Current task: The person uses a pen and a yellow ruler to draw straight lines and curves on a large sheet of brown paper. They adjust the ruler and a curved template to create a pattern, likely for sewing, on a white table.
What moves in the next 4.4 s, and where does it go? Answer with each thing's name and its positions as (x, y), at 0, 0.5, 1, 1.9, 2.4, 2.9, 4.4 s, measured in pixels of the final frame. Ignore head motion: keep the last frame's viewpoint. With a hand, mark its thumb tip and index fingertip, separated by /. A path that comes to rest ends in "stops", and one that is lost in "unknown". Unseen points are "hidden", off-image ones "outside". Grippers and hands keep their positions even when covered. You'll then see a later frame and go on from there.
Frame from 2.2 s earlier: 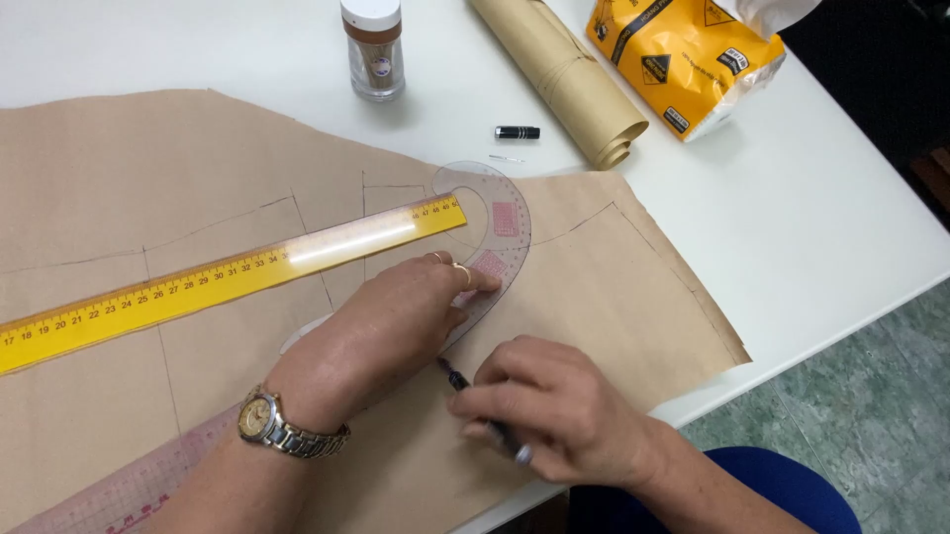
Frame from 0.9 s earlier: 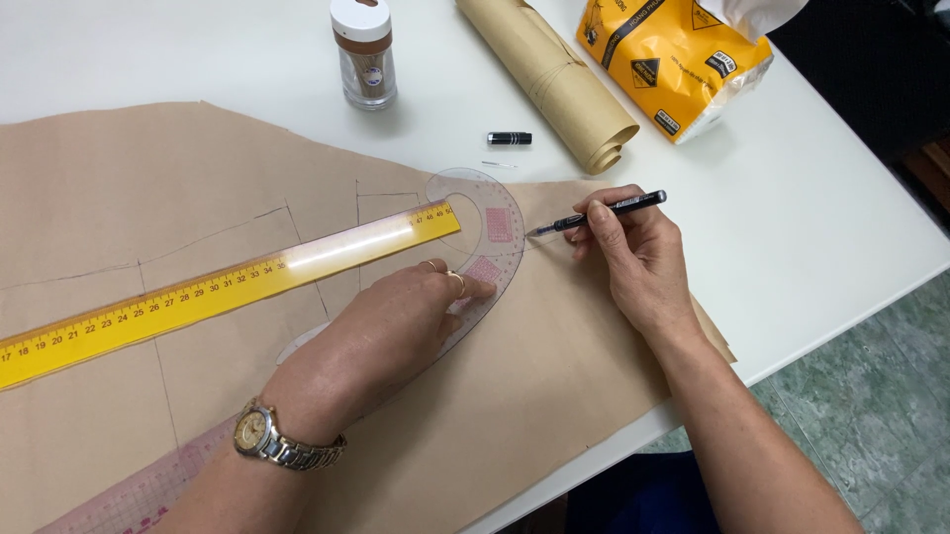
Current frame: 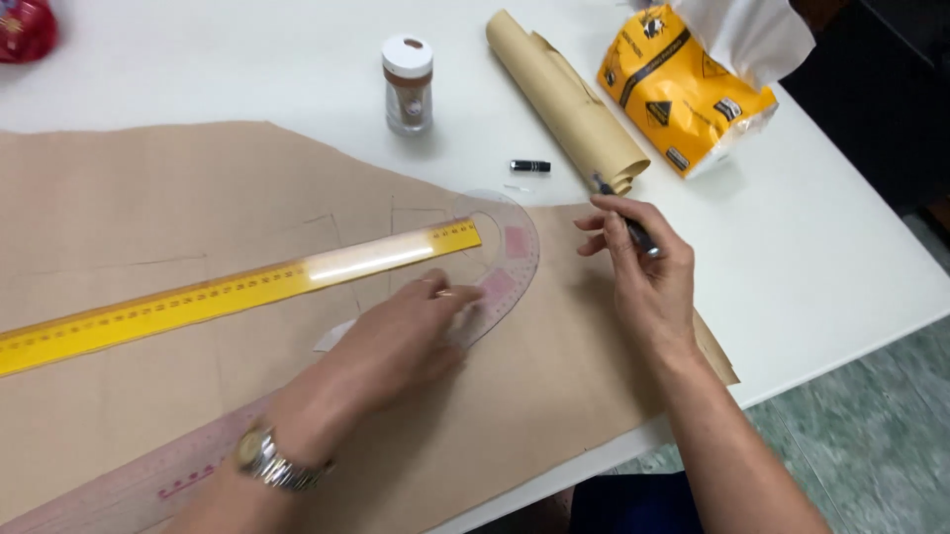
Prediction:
clear pink curved template: (324, 349) (330, 378) (194, 386) (183, 357) (204, 337) (213, 335) (165, 380)
black pen: (628, 220) (589, 222) (594, 214) (611, 211) (727, 206) (729, 212) (680, 220)
left hand: (455, 352)/(474, 295) (340, 433)/(324, 356) (146, 350)/(195, 314) (193, 356)/(183, 292) (188, 342)/(178, 294) (193, 340)/(183, 293) (205, 343)/(195, 294)
right hand: (614, 215)/(593, 198) (571, 231)/(557, 216) (575, 221)/(563, 204) (595, 217)/(583, 204) (716, 204)/(697, 193) (715, 211)/(696, 199) (664, 217)/(652, 208)

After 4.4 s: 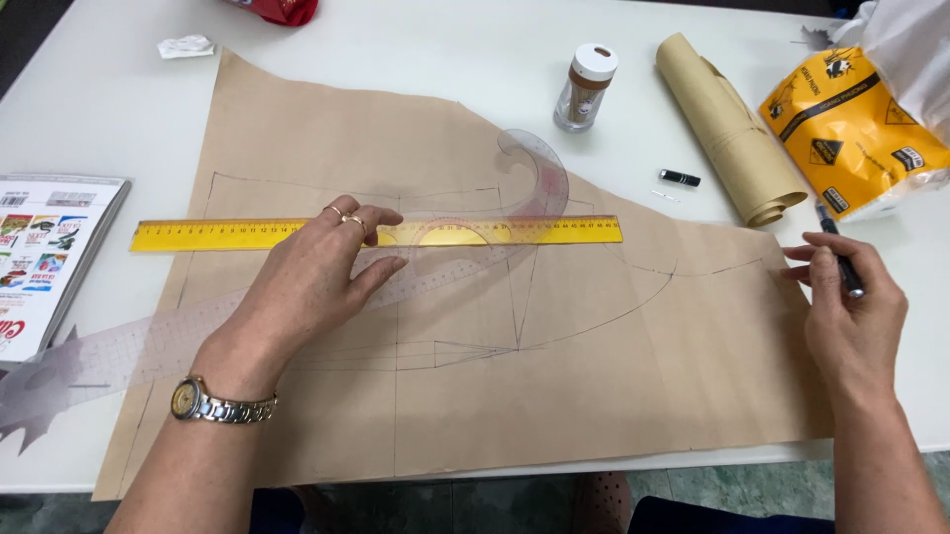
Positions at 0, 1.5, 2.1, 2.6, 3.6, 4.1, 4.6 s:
yellow straight ruler: (378, 233) (378, 233) (376, 237) (373, 271) (86, 231) (90, 247) (116, 243)
clear pink curved template: (364, 282) (414, 276) (416, 216) (438, 228) outside outside outside
black pen: (839, 255) (810, 260) (807, 265) (796, 265) (710, 238) (689, 240) (688, 242)
left hand: (399, 261)/(395, 223) (403, 330)/(406, 238) (361, 271)/(385, 204) (360, 289)/(395, 218) (108, 255)/(59, 184) (114, 268)/(74, 206) (138, 261)/(110, 199)
right hand: (821, 249)/(808, 238) (789, 262)/(776, 249) (792, 259)/(772, 247) (776, 263)/(762, 251) (692, 248)/(679, 239) (671, 250)/(663, 244) (671, 251)/(662, 246)

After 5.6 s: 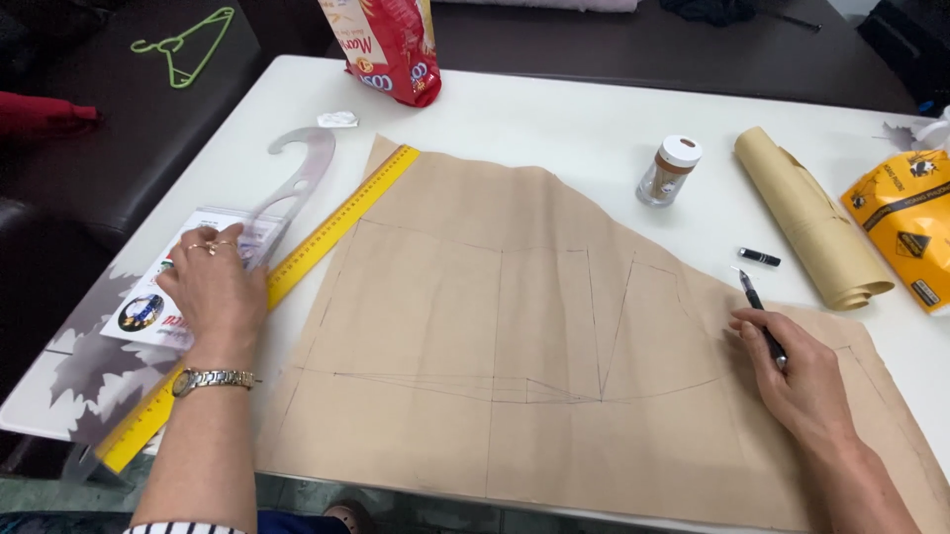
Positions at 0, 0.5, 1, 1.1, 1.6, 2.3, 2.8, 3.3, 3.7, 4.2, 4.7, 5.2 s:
yellow straight ruler: (282, 279) (288, 275) (225, 199) (223, 197) (310, 358) (427, 322) (442, 393) (376, 429) (399, 510) outside (366, 476) (369, 474)
clear pink curved template: (245, 249) (213, 289) stops
black pen: (763, 320) (727, 323) (550, 429) (529, 430) (910, 437) (660, 424) outside (897, 488) (755, 369) (670, 371) (718, 334) (706, 333)
large brown paper sheet: (534, 341) (534, 341) (538, 343) (540, 346) (600, 367) (605, 378) (564, 333) (504, 335) (500, 355) (500, 355) (488, 338) (482, 339)
left hand: (261, 270)/(237, 228) (304, 285)/(281, 271) (227, 219)/(201, 203) (217, 233)/(200, 187) (319, 349)/(295, 324) (502, 395)/(482, 371) (431, 429)/(433, 411) (361, 442)/(371, 425) (384, 520)/outside outside (361, 471)/(352, 487) (364, 472)/(357, 483)
right hand: (746, 329)/(735, 322) (712, 341)/(698, 328) outside/(547, 470) (550, 532)/(533, 471) (852, 470)/(828, 443) (602, 508)/(613, 456) (900, 456)/(898, 403) (801, 517)/(829, 480) (742, 376)/(714, 355) (671, 375)/(643, 347) (698, 352)/(691, 339) (671, 346)/(683, 345)

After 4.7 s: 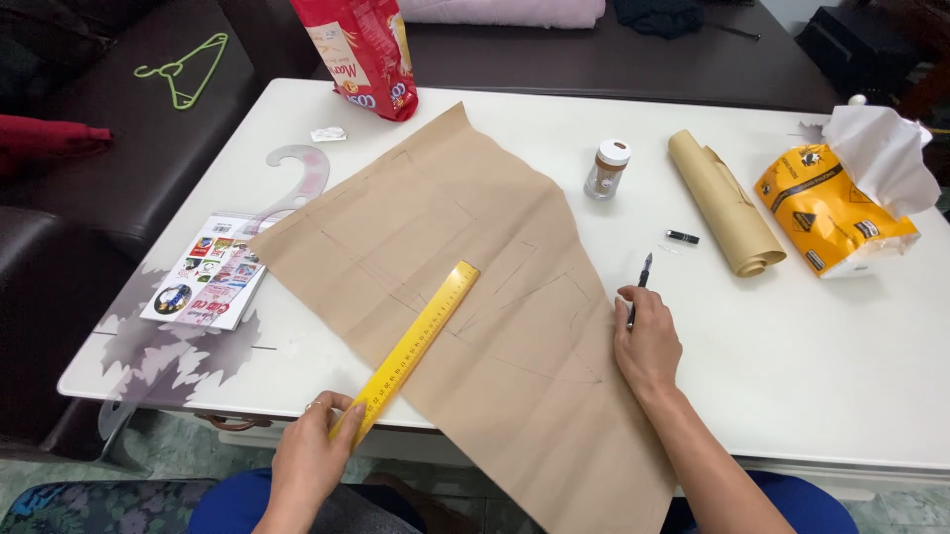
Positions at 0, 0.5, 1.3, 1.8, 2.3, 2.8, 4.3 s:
yellow straight ruler: (364, 411) (366, 409) (389, 437) (390, 431) (394, 429) (395, 441) (426, 446)
black pen: (640, 291) (633, 291) (695, 284) (693, 289) (692, 293) (624, 264) (591, 286)
large brown paper sheet: (460, 304) (456, 307) (515, 324) (514, 322) (512, 321) (503, 319) (496, 314)
left hand: (359, 406)/(353, 420) (362, 405)/(357, 417) (380, 440)/(377, 439) (380, 434)/(377, 435) (387, 432)/(384, 426) (403, 442)/(402, 412) (445, 442)/(435, 401)
right hand: (624, 305)/(621, 297) (606, 304)/(616, 303) (670, 300)/(680, 300) (666, 302)/(675, 302) (667, 305)/(673, 305) (607, 289)/(597, 285) (596, 283)/(585, 275)

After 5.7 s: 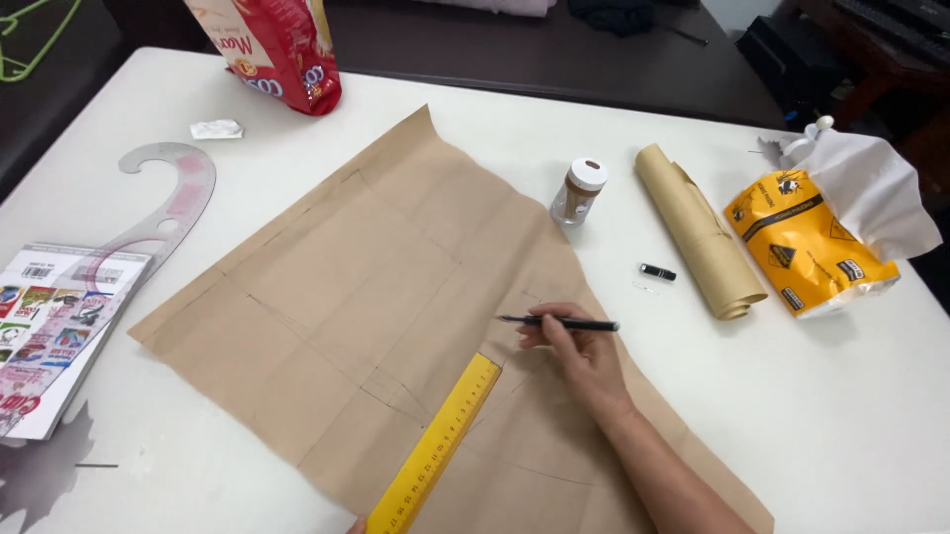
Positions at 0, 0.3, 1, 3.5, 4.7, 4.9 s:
yellow straight ruler: hidden hidden outside hidden (148, 411) (149, 421)
black pen: (561, 322) (549, 332) (556, 327) (568, 334) (331, 193) (339, 198)
right hand: (544, 318)/(533, 313) (521, 337)/(522, 328) (531, 330)/(528, 329) (541, 342)/(539, 345) (314, 180)/(302, 188) (322, 187)/(313, 201)

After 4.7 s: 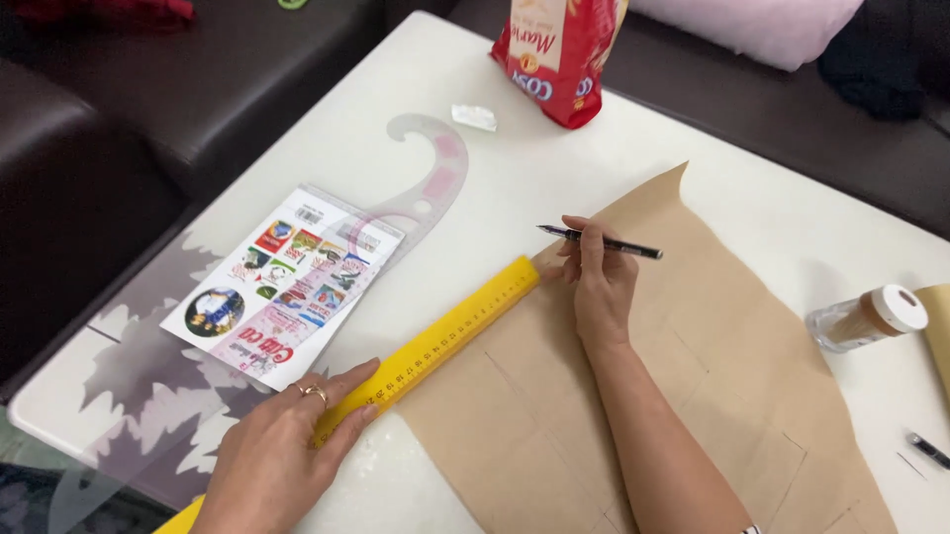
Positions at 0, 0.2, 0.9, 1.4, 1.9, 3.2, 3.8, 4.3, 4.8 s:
yellow straight ruler: (356, 403) (356, 416) (337, 427) (333, 425) (339, 422) (332, 427) (329, 437) (350, 424) hidden
black pen: (601, 242) (600, 246) (602, 252) (598, 252) (602, 252) (603, 250) (607, 254) (589, 262) (589, 262)
left hand: (367, 410)/(371, 360) (383, 414)/(386, 368) (362, 417)/(365, 377) (355, 421)/(359, 378) (358, 423)/(361, 377) (357, 419)/(363, 379) (352, 429)/(359, 386) (329, 448)/(331, 397) unknown
right hand: (594, 224)/(565, 222) (589, 230)/(565, 237) (578, 251)/(573, 260) (574, 255)/(570, 265) (579, 258)/(574, 268) (580, 256)/(573, 265) (582, 258)/(578, 264) (569, 264)/(560, 271) (573, 265)/(561, 272)

